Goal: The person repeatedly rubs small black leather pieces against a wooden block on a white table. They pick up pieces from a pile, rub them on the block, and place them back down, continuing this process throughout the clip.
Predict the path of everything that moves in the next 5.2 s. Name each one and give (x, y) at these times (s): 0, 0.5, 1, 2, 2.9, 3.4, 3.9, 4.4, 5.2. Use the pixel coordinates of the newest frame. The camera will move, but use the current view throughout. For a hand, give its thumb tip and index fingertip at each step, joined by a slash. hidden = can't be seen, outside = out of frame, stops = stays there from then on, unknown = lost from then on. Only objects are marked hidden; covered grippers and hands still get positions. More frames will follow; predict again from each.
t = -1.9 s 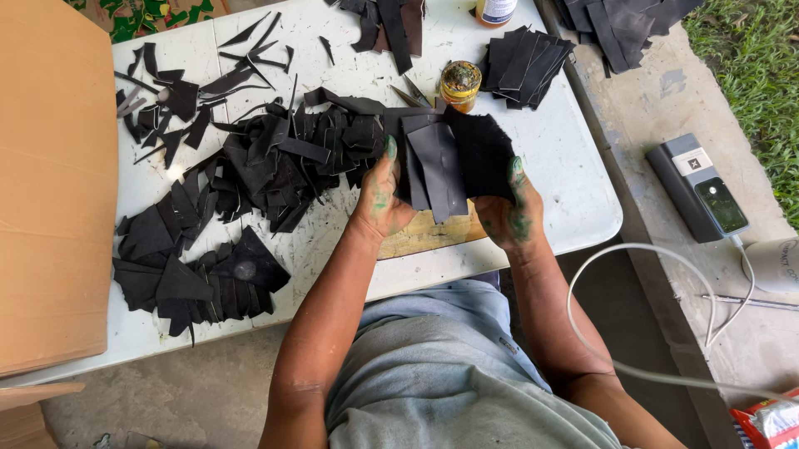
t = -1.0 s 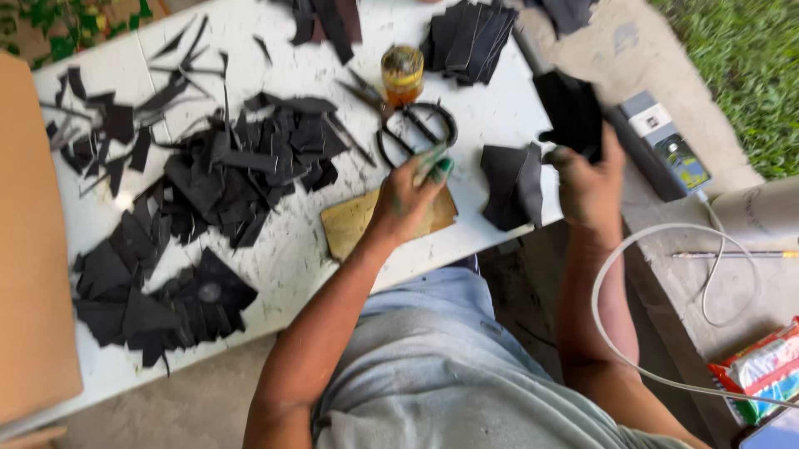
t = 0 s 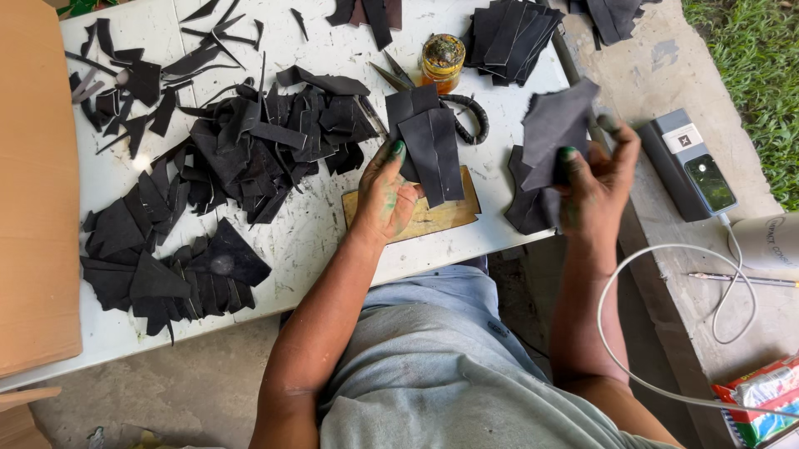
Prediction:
pointed black leather piece: (556, 131) (541, 173) (541, 173) (541, 173) (541, 173) (541, 173) (541, 173) hidden hidden
bunch of rectangular black leather strips: (426, 142) (482, 141) (587, 84) (583, 22) stops
stack of black leather pieces: (512, 41) (512, 41) (512, 41) (514, 24) (509, 14) (508, 12) (508, 8) (513, 27) (508, 22)
jagged black leather piece: hidden hidden hidden hidden hidden (509, 36) (585, 78) (529, 178) (529, 178)
left hand: (399, 151)/(407, 135) (455, 160)/(464, 147) (478, 148)/(480, 129) outside (497, 18)/outside (482, 11)/outside outside outside (495, 57)/(519, 4)
right hand: (568, 150)/(596, 126) (485, 153)/(490, 128) (571, 92)/(608, 58) (542, 60)/(548, 49) (528, 60)/(535, 30) (518, 26)/(520, 25) (618, 80)/(618, 60) (571, 128)/(584, 100) (552, 29)/(556, 26)

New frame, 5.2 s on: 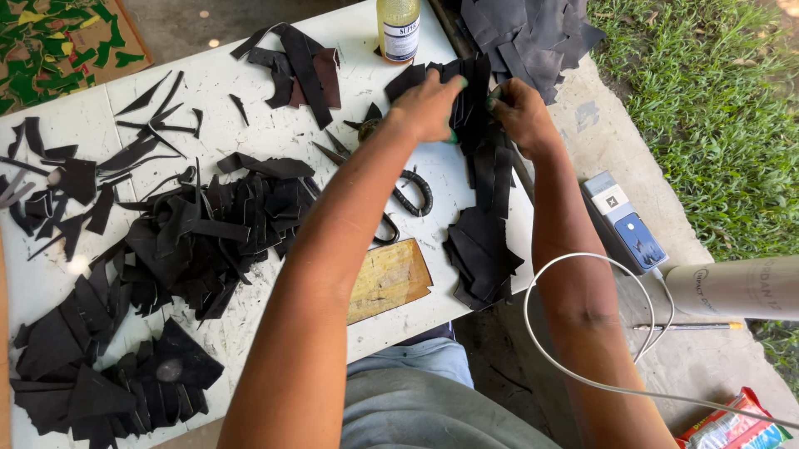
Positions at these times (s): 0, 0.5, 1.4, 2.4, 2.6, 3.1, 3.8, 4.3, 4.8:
wooden block: (377, 279) (377, 279) (377, 279) (377, 279) (377, 279) (377, 279) (374, 303) (364, 317) (356, 307)
bunch of rectangular black leather strips: (491, 172) (491, 172) (491, 172) (491, 172) (491, 172) (481, 202) (438, 184) stops
stack of black leather pieces: (447, 100) (447, 92) (443, 92) (421, 94) (418, 119) stops
oblong black leather piece: (478, 100) (528, 84) hidden hidden hidden hidden hidden hidden hidden
wide black leather piece: hidden hidden (470, 95) (576, 169) (490, 263) (484, 298) stops
left hand: (439, 133)/(456, 82) (423, 90)/(427, 69) (439, 105)/(442, 82) (459, 124)/(446, 88) (441, 91)/(435, 68) (480, 331)/(498, 300) (478, 340)/(488, 295) (346, 373)/(363, 340) (349, 358)/(343, 328)
right hand: (491, 102)/(494, 100) (549, 97)/(558, 85) (478, 95)/(484, 80) (596, 141)/(599, 136) (508, 235)/(516, 215) (486, 192)/(509, 167) (485, 132)/(504, 93) (414, 260)/(407, 249) (366, 318)/(356, 298)

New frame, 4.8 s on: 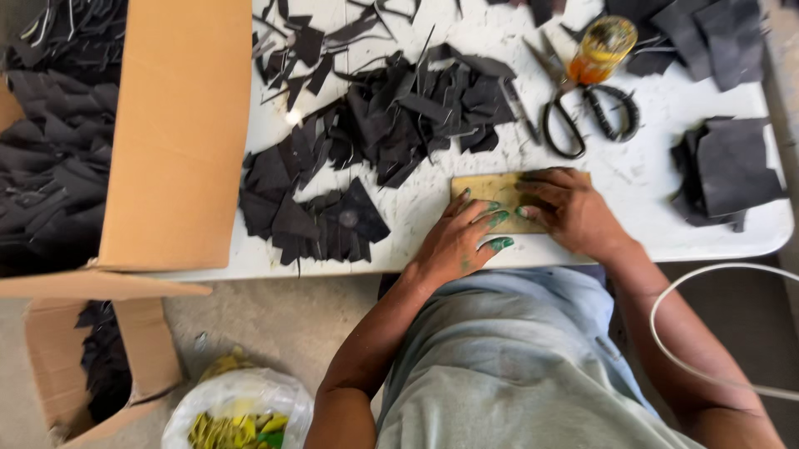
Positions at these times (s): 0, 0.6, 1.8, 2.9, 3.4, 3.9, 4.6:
wooden block: (519, 202) (559, 187) (567, 180) stops
triangular black leather piece: hidden hidden (457, 143) (501, 108) (574, 126) (583, 136) (576, 147)
tapered black leather strip: hidden hidden hidden hidden (407, 82) (488, 194) (506, 184)
left hand: (497, 246)/(502, 216) (423, 202)/(423, 188) (445, 105)/(438, 76) (459, 120)/(460, 93) (414, 78)/(425, 51) (490, 196)/(507, 174) (501, 190)/(521, 163)
right hand: (529, 212)/(525, 191) (582, 190)/(574, 173) (466, 144)/(463, 122) (521, 100)/(520, 109) (571, 140)/(572, 135) (578, 152)/(580, 136) (577, 166)/(587, 138)

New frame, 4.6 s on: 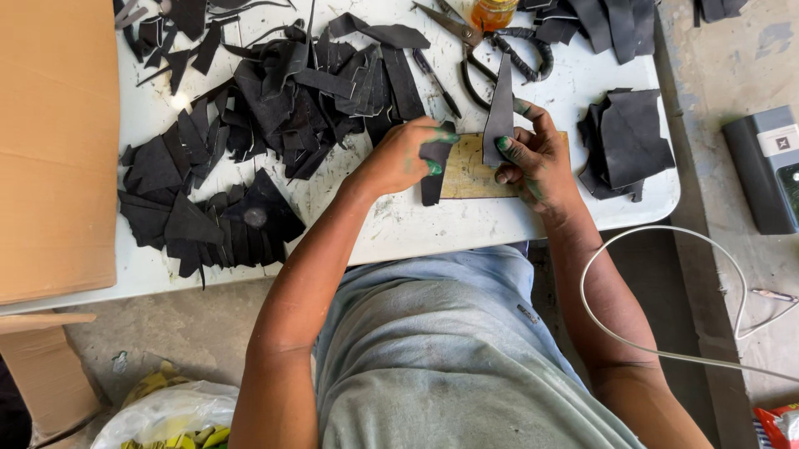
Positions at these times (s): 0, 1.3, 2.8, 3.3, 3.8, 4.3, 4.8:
triangular black leather piece: (501, 117) (483, 133) (525, 177) (529, 176) (526, 171) (530, 169) (522, 136)
tapered black leather strip: (436, 162) (425, 172) (476, 175) (487, 168) (496, 161) (500, 159) (488, 126)
left hand: (431, 169)/(449, 137) (423, 176)/(430, 140) (473, 186)/(491, 148) (485, 169)/(500, 145) (494, 173)/(517, 133) (501, 176)/(518, 129) (487, 169)/(496, 128)
right hand: (503, 139)/(512, 106) (487, 158)/(488, 124) (526, 221)/(532, 170) (538, 217)/(539, 192) (534, 211)/(536, 186) (532, 211)/(543, 178) (514, 164)/(512, 151)

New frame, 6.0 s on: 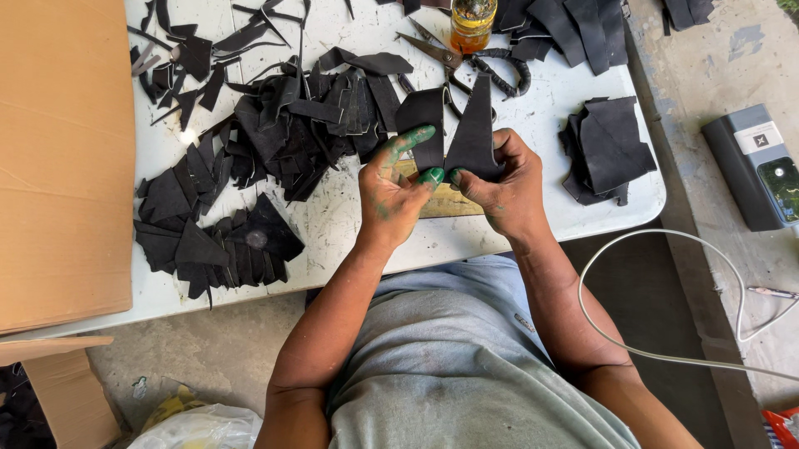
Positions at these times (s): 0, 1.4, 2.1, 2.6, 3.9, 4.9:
triangular black leather piece: (476, 137) (462, 156) (461, 154) (457, 190) (458, 170) (462, 184)
tapered black leather strip: (423, 127) (426, 156) (428, 159) (425, 181) (426, 175) (429, 176)
left hand: (434, 179)/(428, 136) (432, 169)/(428, 154) (436, 173)/(432, 157) (432, 170)/(432, 155) (431, 170)/(430, 153) (431, 152)/(431, 139)
right hand: (453, 174)/(475, 156) (451, 176)/(458, 158) (451, 173)/(455, 164) (453, 181)/(459, 174) (450, 172)/(456, 173) (451, 162)/(457, 152)

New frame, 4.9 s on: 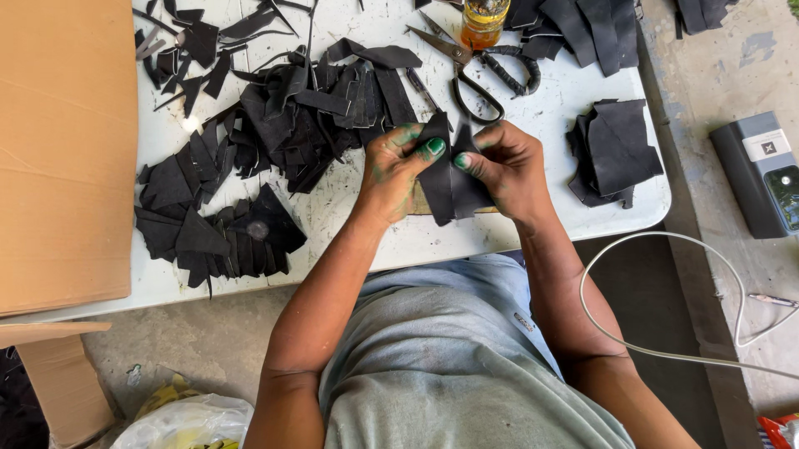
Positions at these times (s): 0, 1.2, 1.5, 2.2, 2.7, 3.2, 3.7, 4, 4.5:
triangular black leather piece: (468, 181) (468, 199) (466, 198) (470, 199) (467, 219) (474, 172) (458, 166) stops
tapered black leather strip: (436, 172) (434, 191) (433, 191) (438, 197) (440, 221) (451, 173) (444, 168) stops
left hand: (439, 148)/(439, 136) (442, 157)/(443, 148) (440, 157)/(443, 151) (445, 159)/(446, 149) (448, 178)/(456, 162) (451, 166)/(446, 138) (440, 193)/(437, 148) stops
right hand: (458, 159)/(465, 149) (469, 158)/(473, 149) (468, 154)/(466, 148) (469, 149)/(463, 143) (473, 164)/(474, 162) (480, 171)/(489, 125) (462, 158)/(454, 154) stops

